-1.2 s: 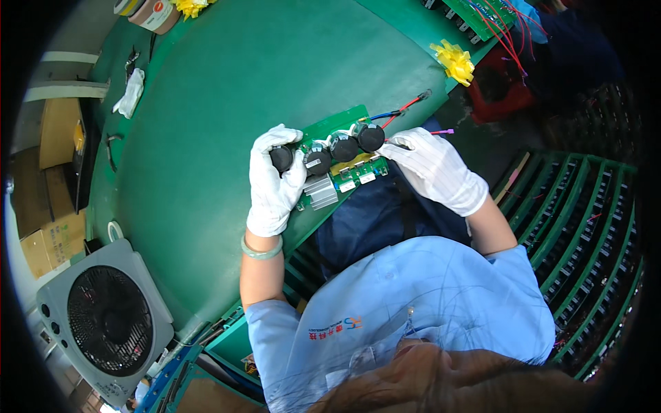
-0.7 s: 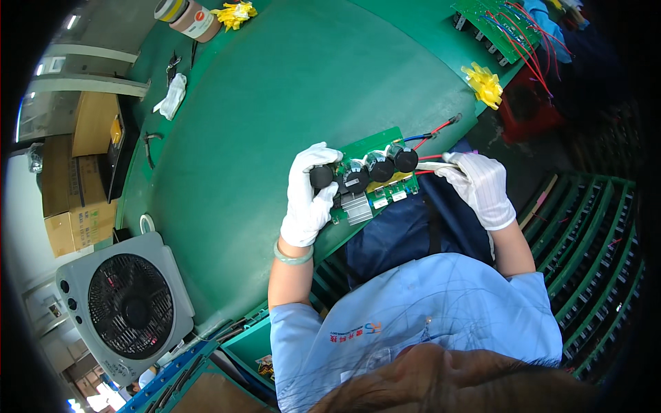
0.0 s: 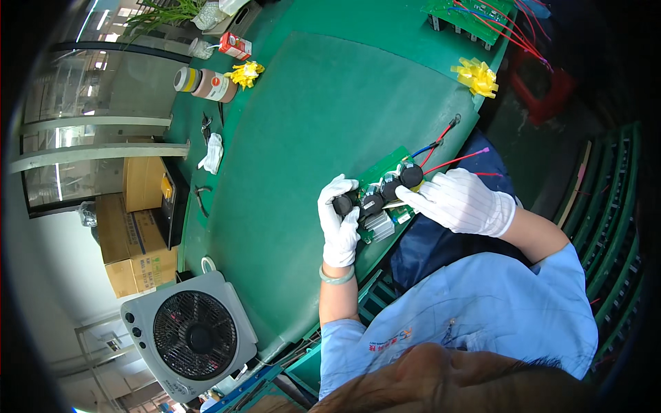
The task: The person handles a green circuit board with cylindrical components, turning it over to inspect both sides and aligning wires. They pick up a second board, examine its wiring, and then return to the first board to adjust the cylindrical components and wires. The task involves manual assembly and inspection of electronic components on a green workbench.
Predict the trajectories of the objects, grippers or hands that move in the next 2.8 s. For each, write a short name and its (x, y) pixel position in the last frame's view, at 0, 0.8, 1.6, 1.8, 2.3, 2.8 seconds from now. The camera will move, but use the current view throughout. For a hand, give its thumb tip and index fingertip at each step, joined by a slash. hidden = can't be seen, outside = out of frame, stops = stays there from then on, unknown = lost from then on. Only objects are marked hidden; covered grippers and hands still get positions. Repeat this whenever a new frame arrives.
green circuit board with black capacitors and wires: (382, 196) (384, 195) (386, 192) (385, 192) (381, 192) (352, 175)
small white brush: (401, 203) (428, 195) (415, 229) (419, 231) (436, 241) (437, 232)
left hand: (362, 207)/(344, 186) (357, 199)/(346, 184) (362, 190)/(346, 179) (361, 189)/(346, 178) (350, 191)/(334, 186) (335, 188)/(332, 192)
right hand: (429, 208)/(408, 189) (456, 195)/(442, 177) (437, 239)/(423, 222) (437, 243)/(426, 225) (443, 247)/(439, 237) (439, 220)/(422, 208)

